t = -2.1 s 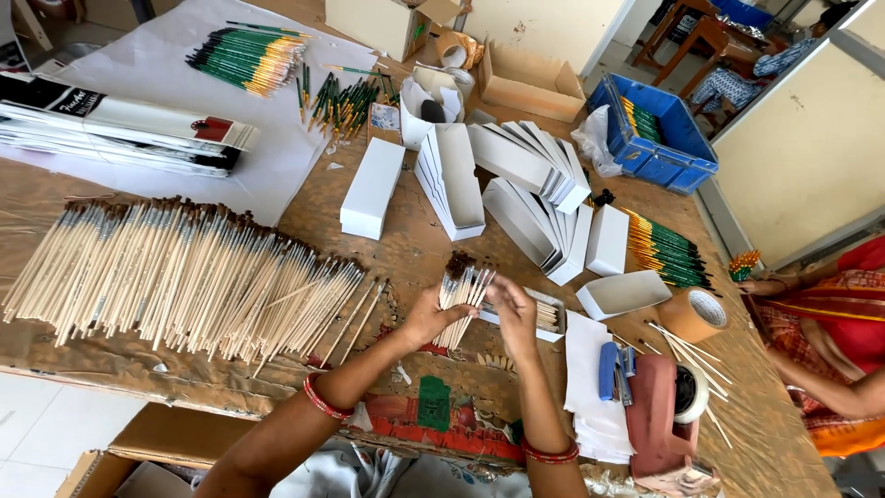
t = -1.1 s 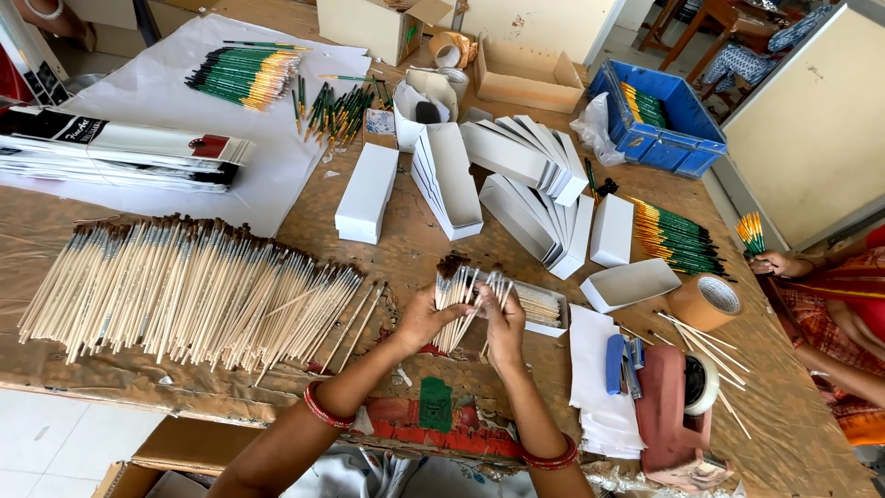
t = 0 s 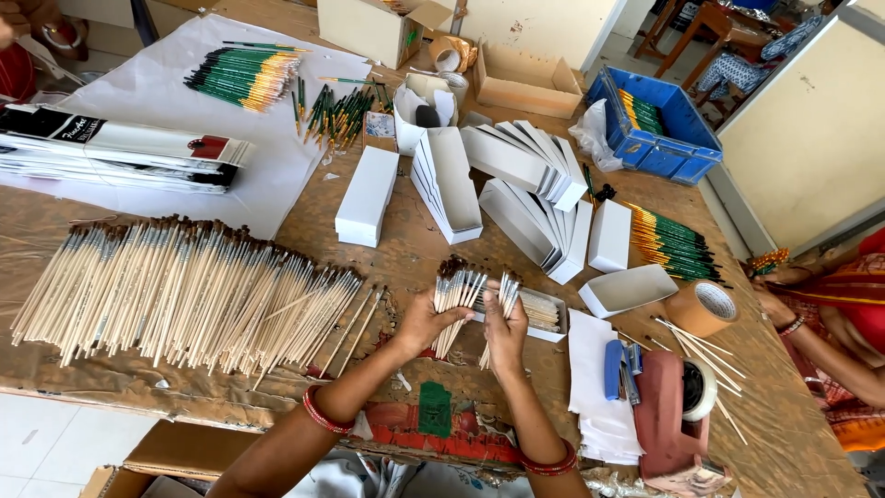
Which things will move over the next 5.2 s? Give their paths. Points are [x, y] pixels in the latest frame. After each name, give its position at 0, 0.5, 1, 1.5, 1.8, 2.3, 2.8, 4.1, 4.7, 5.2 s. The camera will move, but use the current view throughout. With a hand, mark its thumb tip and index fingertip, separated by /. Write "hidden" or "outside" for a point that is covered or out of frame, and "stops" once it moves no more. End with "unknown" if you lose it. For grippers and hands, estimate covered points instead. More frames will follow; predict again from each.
bunch of wooden paintbrushes: [452, 302] [452, 303] [451, 305] [437, 299] [431, 304] [442, 304] [453, 310] [420, 282] hidden hidden
bunch of wooden paintbrushes: [502, 310] [500, 313] [503, 311] [502, 300] [463, 328] [513, 325] [506, 319] [482, 330] [503, 288] [502, 327]
left hand: [469, 312]/[465, 302] [465, 308]/[462, 298] [467, 311]/[466, 302] [455, 298]/[460, 291] [451, 298]/[455, 288] [453, 297]/[459, 277] [470, 315]/[474, 304] [427, 294]/[429, 289] [336, 295]/[300, 261] [362, 299]/[341, 262]
right hand: [489, 298]/[488, 287] [481, 299]/[484, 284] [492, 296]/[493, 287] [481, 304]/[483, 294] [456, 334]/[451, 314] [498, 309]/[504, 300] [484, 306]/[483, 296] [473, 320]/[465, 318] [521, 299]/[513, 277] [503, 324]/[496, 298]

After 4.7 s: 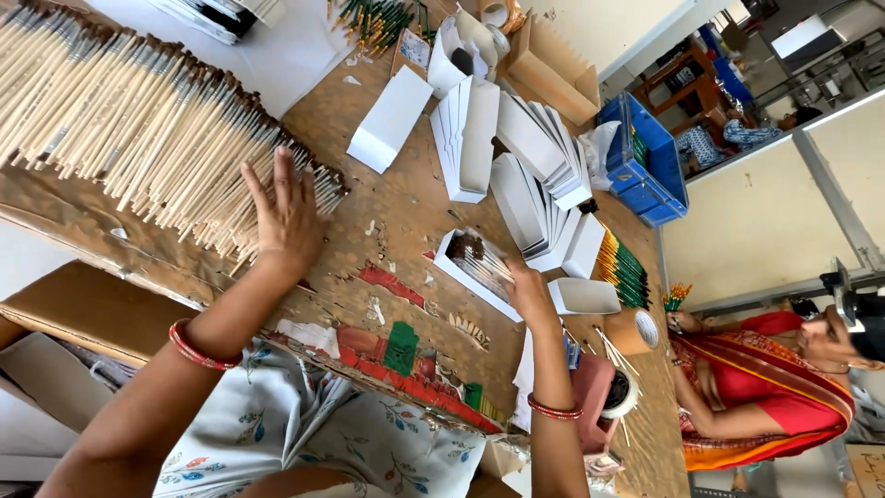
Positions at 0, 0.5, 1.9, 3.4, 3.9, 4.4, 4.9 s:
bunch of wooden paintbrushes: [491, 267] [474, 302] [473, 350] [475, 298] [474, 325] [530, 409] [541, 409]
white cardboard box tray with brushes: [481, 277] [481, 277] [502, 286] [502, 266] [495, 269] [473, 281] [447, 345]
clear bubble wrap liner: hidden hidden [510, 294] [513, 253] [508, 258] [493, 260] [475, 310]
left hand: [332, 215]/[308, 165] [355, 228]/[347, 183] [464, 296]/[503, 271] [485, 230]/[491, 214] [472, 268]/[479, 263] [456, 289]/[465, 279] [454, 332]/[460, 308]
right hand: [504, 282]/[505, 260] [477, 300]/[478, 274] [463, 355]/[469, 313] [462, 321]/[476, 276] [466, 329]/[476, 304] [497, 391]/[514, 387] [496, 400]/[520, 386]

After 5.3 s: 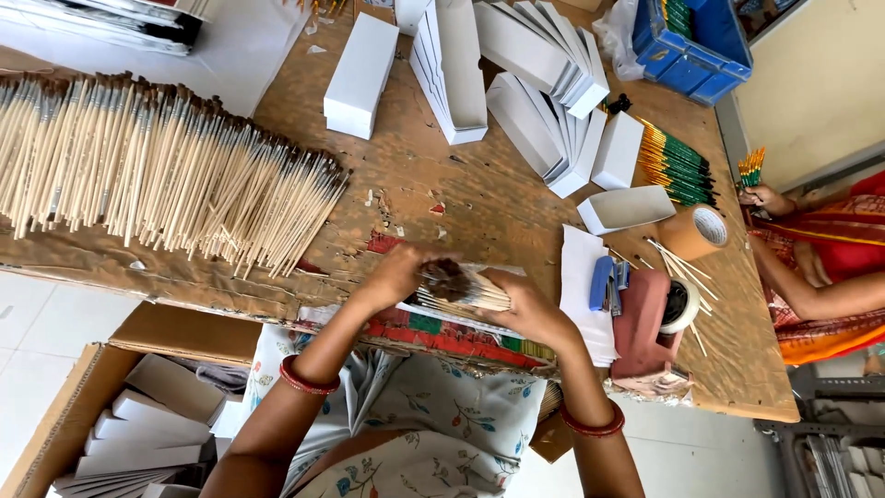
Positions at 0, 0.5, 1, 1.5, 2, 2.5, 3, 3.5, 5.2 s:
bunch of wooden paintbrushes: [473, 289] [486, 279] [392, 279] [390, 279] [492, 264] [441, 212] [455, 275] [502, 289] [462, 284]
white paper sheet: hidden hidden hidden [606, 260] [577, 264] [470, 283] [463, 300] [501, 309] hidden
white paper sheet: hidden hidden hidden hidden hidden [594, 282] [594, 282] [594, 282] [568, 264]
clear bubble wrap liner: [495, 273] [480, 256] stops
left hand: [424, 265]/[454, 253] [458, 345]/[470, 321] [399, 256]/[403, 243] [406, 291]/[401, 263] [463, 274]/[475, 253] [435, 241]/[432, 219] [430, 294]/[434, 258] [490, 312]/[503, 268] unknown
right hand: [483, 313]/[481, 279] [500, 309]/[502, 282] [442, 374]/[433, 327] [591, 251]/[595, 232] [569, 265]/[568, 262] [462, 308]/[455, 297] [476, 313]/[494, 299] [569, 310]/[565, 299] [562, 246]/[565, 247]

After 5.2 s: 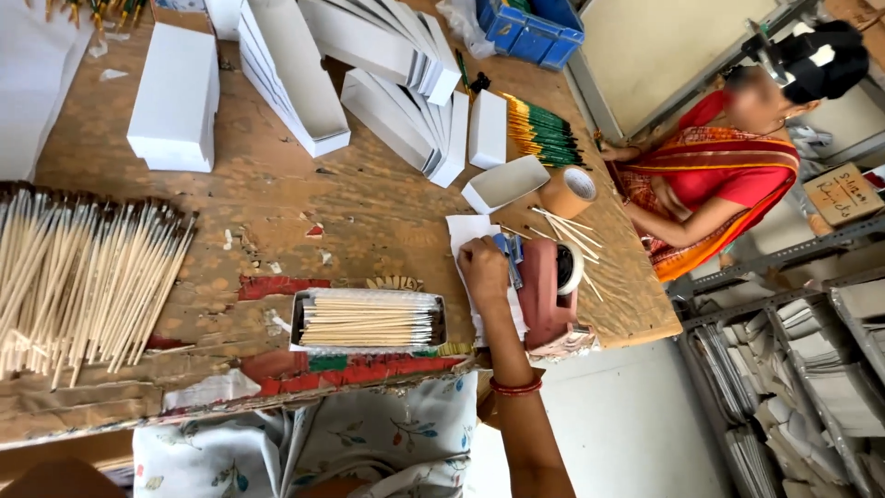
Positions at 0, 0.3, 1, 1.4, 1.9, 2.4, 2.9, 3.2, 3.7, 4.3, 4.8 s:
white cardboard box tray with brushes: [368, 325] [368, 325] [368, 325] [368, 325] [368, 325] [368, 325] [368, 325] [368, 325] [368, 325] [368, 325] [383, 355]
white paper sheet: [476, 263] [481, 258] [356, 333] [375, 306] [385, 315] [403, 324] [406, 321] hidden hidden hidden hidden
white cardboard box lid: [297, 73] [297, 73] [297, 73] [297, 73] [297, 73] [297, 73] [297, 73] [297, 73] [311, 72] [399, 179] [380, 341]
clear bubble wrap liner: [373, 295] [373, 295] [373, 295] [373, 295] [373, 295] [386, 291] [395, 310] [394, 337] [400, 322] [399, 338] hidden
right hand: [466, 247]/[469, 248] [470, 249]/[472, 245] [379, 339]/[375, 337] [390, 344]/[390, 318] [418, 318]/[421, 303] [420, 313]/[427, 289] [420, 364]/[426, 335] [419, 344]/[406, 319] [339, 104]/[347, 81] [453, 200]/[444, 164] [417, 371]/[417, 314]

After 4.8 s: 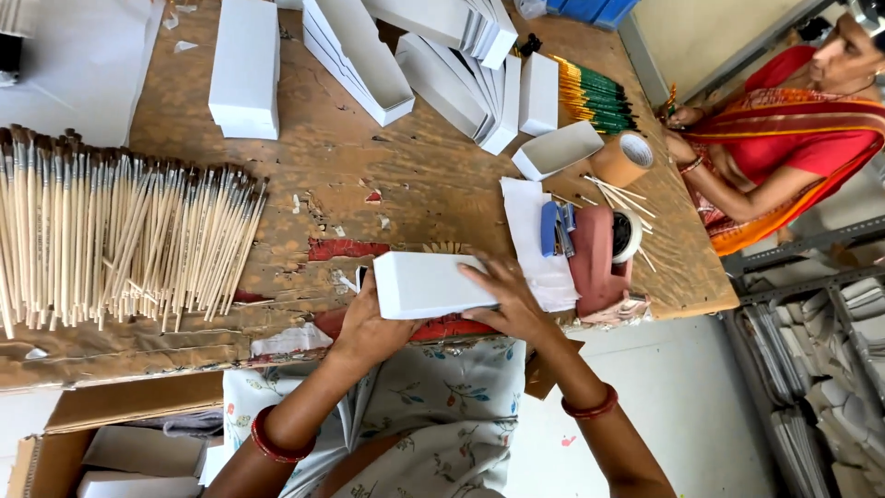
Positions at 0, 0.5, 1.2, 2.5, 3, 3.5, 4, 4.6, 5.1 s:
white cardboard box tray with brushes: [431, 304] [428, 303] [425, 302] [516, 321] [559, 295] [569, 330] [544, 307] [494, 313] [493, 313]
white cardboard box lid: [436, 284] [424, 291] [436, 292] [556, 316] [613, 288] [610, 317] [581, 295] [518, 302] [512, 304]
left hand: [423, 310]/[428, 279] [357, 334]/[344, 305] [335, 342]/[327, 315] [536, 340]/[535, 296] [587, 317]/[588, 288] [584, 405]/[582, 363] [559, 333]/[572, 306] [477, 331]/[476, 312] [466, 336]/[467, 321]
right hand: [465, 319]/[467, 264] [392, 343]/[366, 292] [345, 350]/[323, 299] [633, 312]/[651, 303] [628, 320]/[629, 318] [612, 384]/[606, 385] [551, 322]/[565, 320] [573, 320]/[585, 297] [637, 305]/[636, 303]

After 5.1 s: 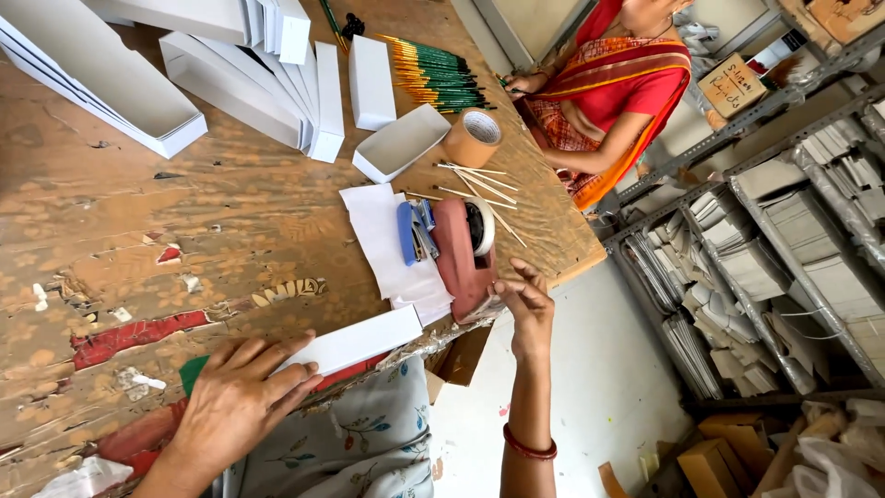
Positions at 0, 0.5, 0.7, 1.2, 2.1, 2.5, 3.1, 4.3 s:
white cardboard box tray with brushes: [342, 349] [349, 347] [369, 344] [363, 339] [336, 330] [386, 354] [382, 345] [344, 342]
white cardboard box lid: [344, 343] [350, 342] [368, 340] [363, 335] [339, 323] [391, 348] [389, 337] [345, 336]
left hand: [309, 388]/[306, 370] [317, 394]/[320, 379] [328, 391]/[329, 383] [331, 378]/[312, 325] [364, 343]/[347, 322] [416, 407]/[395, 379] [386, 400]/[398, 350] [315, 378]/[306, 366]
right hand: [500, 291]/[500, 290] [497, 321]/[497, 328] [418, 371]/[414, 371] [360, 356]/[354, 368] [503, 306]/[505, 310] [469, 375]/[470, 375] [407, 357]/[406, 370] [509, 295]/[508, 296]

